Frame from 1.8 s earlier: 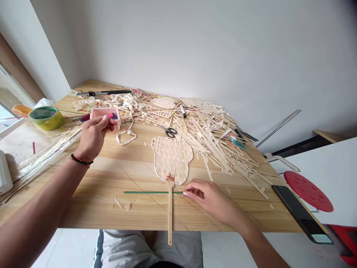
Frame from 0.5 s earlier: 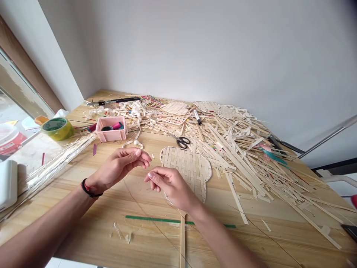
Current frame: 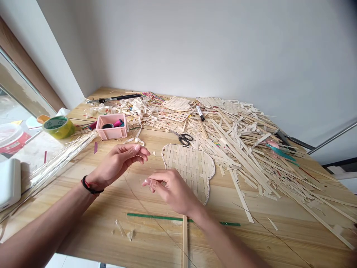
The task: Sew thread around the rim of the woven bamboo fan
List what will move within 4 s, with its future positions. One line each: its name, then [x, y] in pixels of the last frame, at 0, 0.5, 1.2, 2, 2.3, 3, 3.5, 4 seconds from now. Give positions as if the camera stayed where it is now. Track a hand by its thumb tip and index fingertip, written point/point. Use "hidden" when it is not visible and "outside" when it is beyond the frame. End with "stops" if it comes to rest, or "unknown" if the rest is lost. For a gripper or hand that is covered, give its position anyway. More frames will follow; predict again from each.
small sewing needle: [140, 150] [137, 145] [143, 152] [148, 161] [148, 157] [146, 155] [153, 166] [155, 164]
left hand: [143, 147]/[148, 155] [139, 143]/[144, 150] [144, 151]/[150, 158] [148, 160]/[157, 168] [150, 156]/[158, 158] [149, 154]/[151, 163] [154, 167]/[157, 173] [156, 165]/[152, 175]
right hand: [146, 180]/[141, 190] [142, 188]/[146, 204] [145, 174]/[146, 164] [152, 168]/[152, 169] [148, 174]/[149, 175] [152, 169]/[152, 173] [163, 159]/[163, 161] [156, 164]/[157, 167]

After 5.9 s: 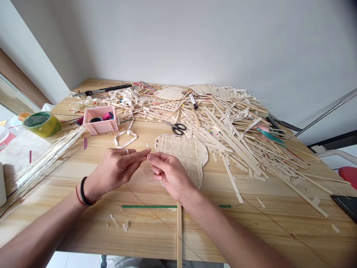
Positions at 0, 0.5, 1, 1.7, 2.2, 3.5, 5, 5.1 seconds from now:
left hand: [143, 158]/[150, 150] [143, 162]/[154, 147] [145, 164]/[155, 146] [151, 164]/[153, 172] [145, 161]/[144, 172] [145, 162]/[145, 172] [149, 163]/[148, 172] [147, 158]/[150, 162]
right hand: [146, 157]/[147, 158] [147, 155]/[149, 156] [146, 155]/[148, 158] [149, 152]/[150, 156] [150, 152]/[150, 154] [154, 147]/[155, 151] [156, 146]/[156, 151] [153, 148]/[153, 152]

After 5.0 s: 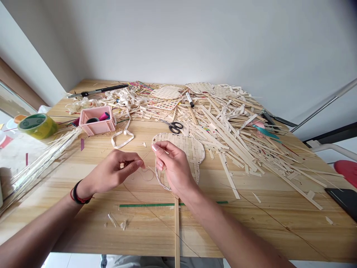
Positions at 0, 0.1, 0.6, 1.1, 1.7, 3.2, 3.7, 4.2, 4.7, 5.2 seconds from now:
left hand: [145, 162]/[145, 171] [143, 157]/[146, 161] [144, 161]/[146, 161] [140, 154]/[138, 159] [138, 155]/[133, 165] [141, 156]/[140, 161] [142, 157]/[145, 159] [138, 153]/[137, 158] stops
right hand: [152, 145]/[152, 150] [148, 147]/[149, 151] [140, 161]/[141, 168] [139, 160]/[141, 165] [140, 158]/[142, 164] [139, 156]/[142, 163] [141, 155]/[139, 161] [140, 156]/[142, 161] [142, 154]/[141, 163] [144, 152]/[145, 166]

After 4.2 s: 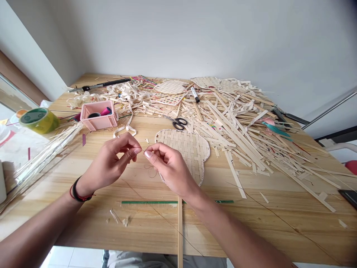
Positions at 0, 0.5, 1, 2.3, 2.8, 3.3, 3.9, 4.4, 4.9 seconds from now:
thin brown thread: [145, 200] [145, 200] [145, 200] [131, 186] stops
small sewing needle: [142, 150] [142, 150] [142, 150] [146, 137] [147, 137] [148, 140] [149, 145] [149, 151] [150, 154]
left hand: [140, 149]/[139, 154] [141, 149]/[141, 154] [140, 149]/[141, 154] [146, 135]/[138, 152] [147, 135]/[146, 147] [149, 139]/[151, 147] [153, 143]/[147, 138] [153, 153]/[145, 142] [151, 159]/[146, 145]
right hand: [143, 152]/[145, 157] [145, 150]/[144, 160] [147, 148]/[148, 162] [154, 145]/[155, 153] [158, 143]/[157, 148] [155, 145]/[154, 150] [156, 146]/[154, 150] [153, 149]/[147, 151] [154, 149]/[151, 152]

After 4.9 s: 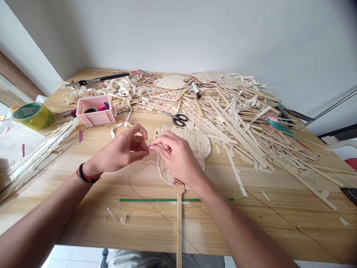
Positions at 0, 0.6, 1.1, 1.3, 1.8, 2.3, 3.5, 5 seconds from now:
small sewing needle: [149, 151] [149, 148] [148, 146] [146, 139] [146, 138] [149, 148] [151, 156] [150, 149]
left hand: [150, 156]/[145, 142] [151, 150]/[146, 138] [150, 149]/[145, 135] [146, 139]/[139, 128] [146, 138]/[138, 126] [150, 149]/[149, 139] [152, 158]/[152, 143] [151, 151]/[151, 138]

